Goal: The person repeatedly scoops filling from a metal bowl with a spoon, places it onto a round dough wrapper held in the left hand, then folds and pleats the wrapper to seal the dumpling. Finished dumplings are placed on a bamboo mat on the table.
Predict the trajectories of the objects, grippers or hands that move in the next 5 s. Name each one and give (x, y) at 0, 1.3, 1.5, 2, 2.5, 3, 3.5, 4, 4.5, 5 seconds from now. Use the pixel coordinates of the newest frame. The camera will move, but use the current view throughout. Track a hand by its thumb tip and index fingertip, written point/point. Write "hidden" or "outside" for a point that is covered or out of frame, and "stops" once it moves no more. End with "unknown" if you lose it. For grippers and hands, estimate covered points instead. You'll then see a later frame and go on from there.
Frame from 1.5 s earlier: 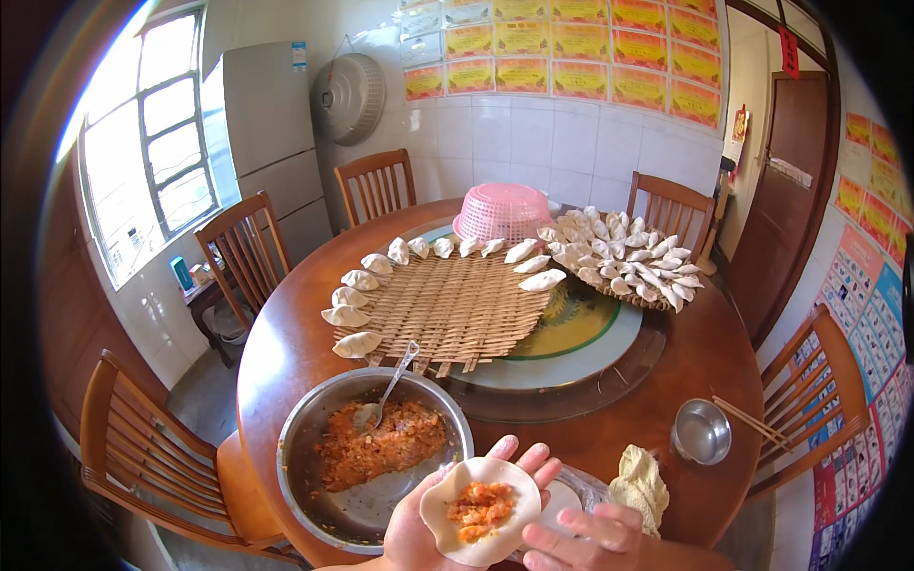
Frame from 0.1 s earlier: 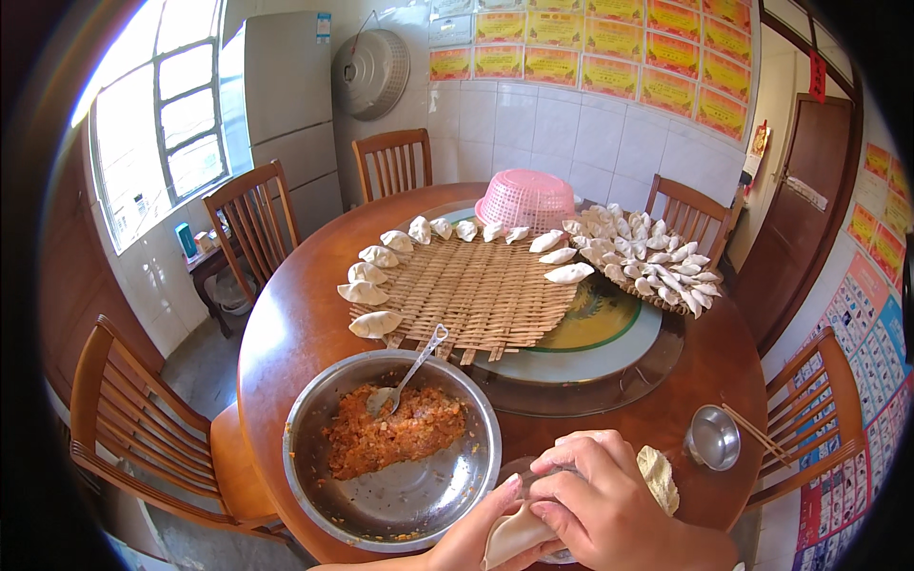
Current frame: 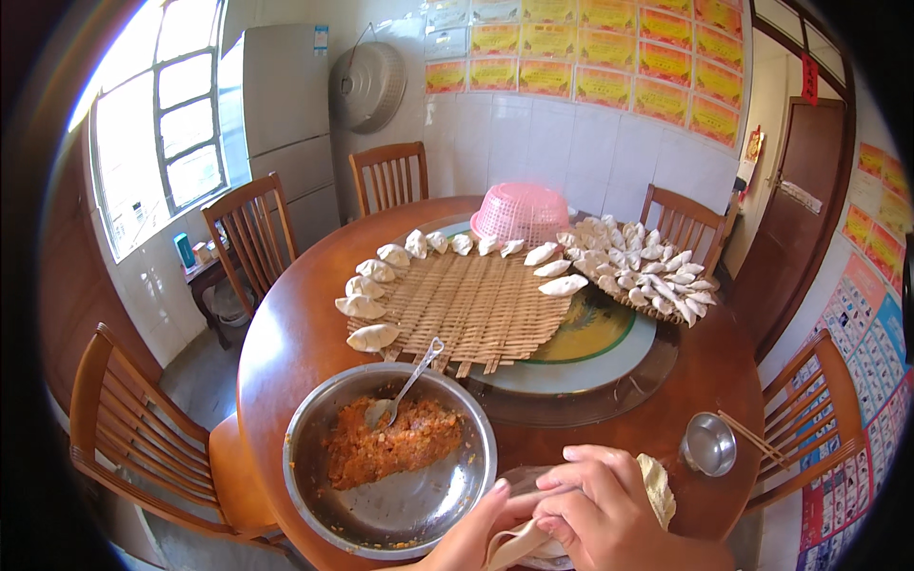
pleated dumpling: (520, 544) hidden hidden hidden hidden (562, 525) (570, 517) (573, 524) (569, 535) (562, 528)
left hand: (499, 485)/(548, 491) (528, 536)/(545, 519) (529, 532)/(542, 513) (533, 541)/(551, 526) (545, 541)/(546, 535) (534, 527)/(540, 528) (532, 522)/(544, 516) (544, 534)/(555, 520) (529, 537)/(550, 528) (535, 517)/(545, 511)
right hand: (549, 522)/(550, 507) (575, 540)/(567, 523) (580, 537)/(570, 524) (580, 543)/(574, 530) (582, 531)/(578, 528) (582, 519)/(563, 516) (585, 517)/(572, 509) (567, 531)/(571, 521) (565, 543)/(564, 533) (580, 531)/(574, 522)

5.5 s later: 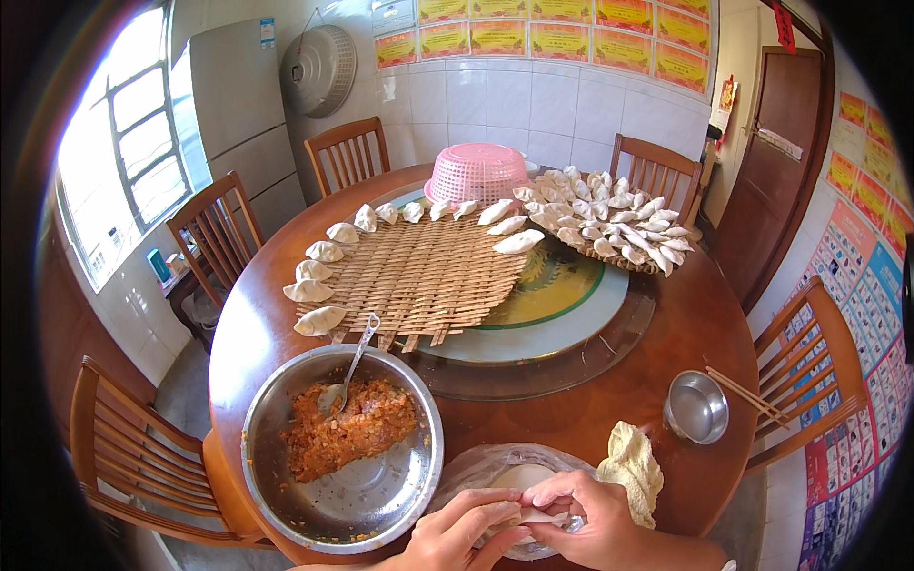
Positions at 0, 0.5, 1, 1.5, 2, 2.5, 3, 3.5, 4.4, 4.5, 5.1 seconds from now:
pleated dumpling: (531, 517) (520, 517) (520, 519) (528, 520) (527, 510) (530, 523) (539, 530) (530, 529) (518, 548) stops
left hand: (507, 523)/(518, 512) (494, 515)/(501, 507) (498, 520)/(511, 509) (510, 529)/(523, 515) (496, 518)/(516, 499) (513, 538)/(504, 547) (517, 538)/(515, 543) (516, 533)/(526, 535) (507, 531)/(511, 540) (504, 530)/(514, 537) (500, 524)/(515, 532)
right hand: (525, 527)/(537, 506) (530, 524)/(535, 512) (527, 526)/(525, 513) (542, 519)/(538, 516) (513, 540)/(514, 482) (525, 550)/(511, 493) (525, 566)/(507, 494) (522, 563)/(507, 491) outside/(497, 495) stops

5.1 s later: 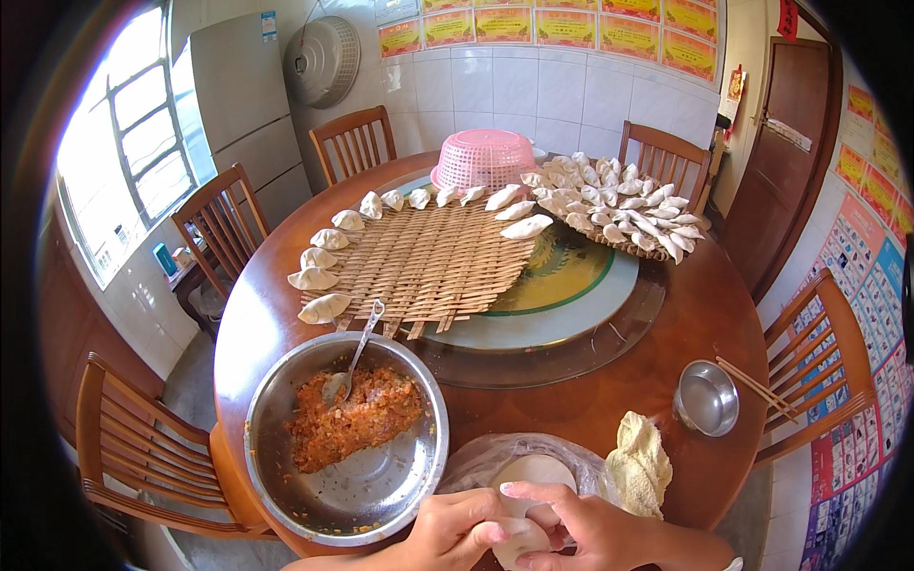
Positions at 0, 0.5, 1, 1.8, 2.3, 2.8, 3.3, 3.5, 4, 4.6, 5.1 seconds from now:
pleated dumpling: (521, 540) (523, 533) (522, 536) (524, 519) (535, 495) (539, 491) (541, 529) (547, 451) (522, 253) (527, 259) (512, 257)
left hand: (505, 518)/(521, 525) (502, 511)/(509, 523) (508, 521)/(521, 530) (519, 520)/(532, 533) (519, 520)/(540, 513) (518, 514)/(534, 527) (525, 563)/(524, 567) (515, 523)/(517, 546) (512, 536)/(490, 546) (517, 545)/(486, 557) (430, 483)/(453, 492)
right hand: (519, 566)/(504, 486) (528, 552)/(521, 476) (529, 556)/(519, 477) (533, 538)/(528, 470) (548, 516)/(544, 472) (551, 508)/(553, 460) (560, 527)/(542, 513) (573, 423)/(569, 420) (535, 246)/(528, 252) (545, 252)/(544, 262) (534, 503)/(523, 463)

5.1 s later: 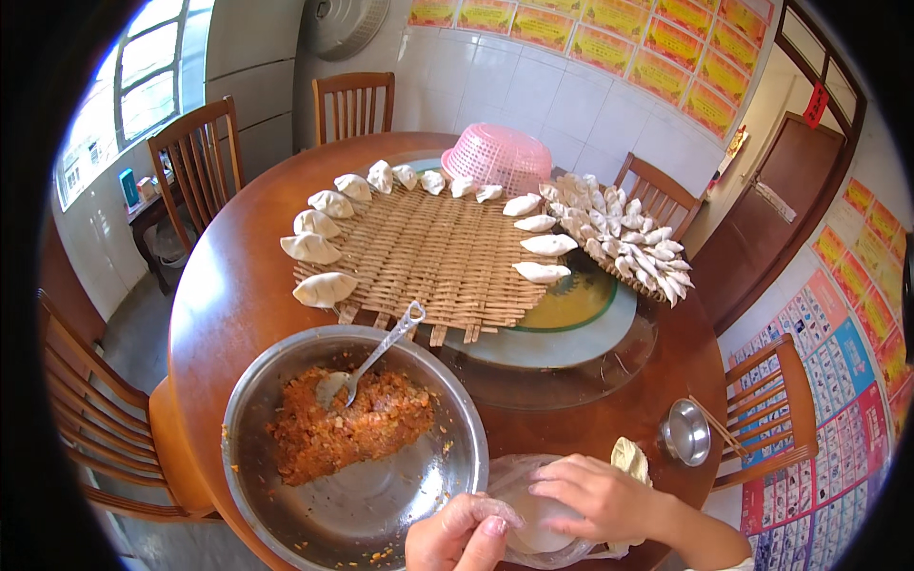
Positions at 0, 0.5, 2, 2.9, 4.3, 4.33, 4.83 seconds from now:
round dough wrapper: (537, 520) (543, 516) (245, 461) (200, 491) (220, 510) (219, 511) (198, 531)
metal spoon: (363, 367) (363, 367) (370, 365) (299, 463) (231, 464) (225, 465) (223, 551)
left hand: (500, 518)/(520, 524) (507, 513)/(517, 522) (201, 421)/(236, 375) (177, 476)/(177, 436) (202, 486)/(212, 452) (199, 488)/(210, 453) (173, 501)/(185, 459)
right hand: (547, 521)/(541, 483) (561, 551)/(551, 515) (419, 314)/(441, 301) (284, 442)/(305, 444) (273, 403)/(277, 431) (254, 420)/(263, 440) outside

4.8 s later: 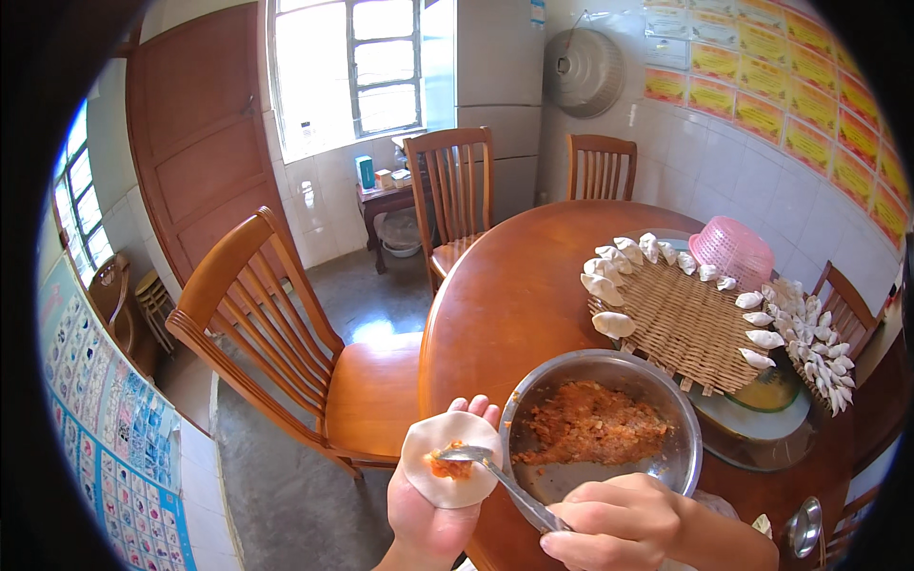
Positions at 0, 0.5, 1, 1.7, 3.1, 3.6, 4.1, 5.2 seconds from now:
round dough wrapper: (451, 460) (561, 469) (602, 474) (601, 477) (406, 430) (463, 464) (449, 471) (582, 487)
metal spoon: (500, 477) (615, 503) (677, 504) (687, 496) hidden (561, 452) (523, 463) (664, 507)
left hand: (418, 430)/(461, 403) (534, 430)/(584, 407) (583, 436)/(625, 415) (578, 438)/(623, 415) (379, 416)/(406, 384) (436, 440)/(463, 412) (414, 450)/(449, 418) (552, 449)/(609, 427)
right hand: (564, 542)/(556, 541) (670, 565)/(676, 567) (713, 565)/(722, 561) (704, 555)/(717, 541) (572, 448)/(578, 444) (596, 420)/(586, 440) (578, 486)/(571, 485) outside/(712, 555)

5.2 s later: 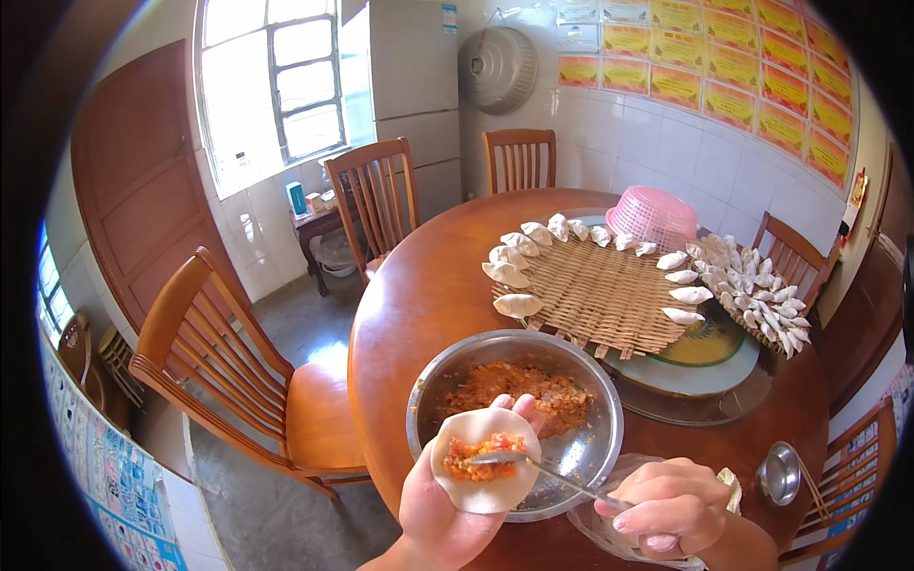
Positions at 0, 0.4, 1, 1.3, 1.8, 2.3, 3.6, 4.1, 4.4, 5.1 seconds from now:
round dough wrapper: (486, 460) (500, 454) (467, 434) (401, 412) (451, 431) (589, 559) outside (633, 565) (675, 536) (661, 535)
metal spoon: (543, 470) (593, 444) (602, 407) (554, 376) (534, 366) (539, 372) (540, 465) (549, 471) stops
left hand: (448, 426)/(503, 400) (466, 419)/(520, 396) (430, 402)/(473, 377) (366, 386)/(402, 354) (418, 397)/(468, 374) (583, 539)/(625, 552) (566, 549)/(600, 559) (629, 525)/(662, 542) (643, 513)/(679, 521) (611, 531)/(655, 520)
right hand: (627, 550)/(617, 520) (667, 526)/(667, 507) (694, 417)/(671, 424) (598, 345)/(587, 358) (566, 338)/(570, 336) (585, 360)/(596, 341) (573, 512)/(581, 501) (650, 528)/(647, 533) (703, 507)/(690, 513) (700, 528)/(687, 513)

